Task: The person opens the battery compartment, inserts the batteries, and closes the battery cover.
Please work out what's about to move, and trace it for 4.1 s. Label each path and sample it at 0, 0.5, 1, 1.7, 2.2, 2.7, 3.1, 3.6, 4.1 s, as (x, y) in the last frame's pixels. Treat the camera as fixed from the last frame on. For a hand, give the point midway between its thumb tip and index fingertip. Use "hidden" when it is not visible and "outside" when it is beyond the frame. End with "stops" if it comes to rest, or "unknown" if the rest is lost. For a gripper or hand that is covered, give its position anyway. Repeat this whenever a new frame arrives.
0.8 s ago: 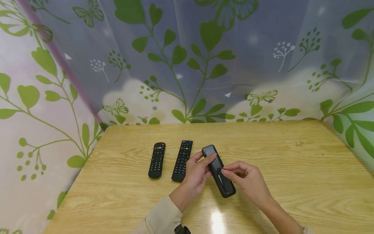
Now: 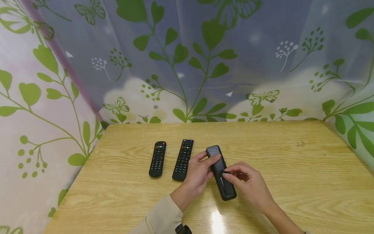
black remote with white buttons: (221, 172) (222, 174) (222, 173) (221, 167) (224, 164) (228, 155) (231, 152) (230, 155) hidden
black battery cover: (227, 183) (227, 186) (227, 185) (227, 177) (231, 174) hidden hidden hidden hidden
left hand: (216, 151) (218, 153) (218, 151) (217, 147) (217, 145) (217, 139) (222, 137) (223, 142) unknown
right hand: (223, 170) (223, 172) (224, 169) (222, 170) (224, 170) (229, 161) (234, 157) (235, 159) unknown

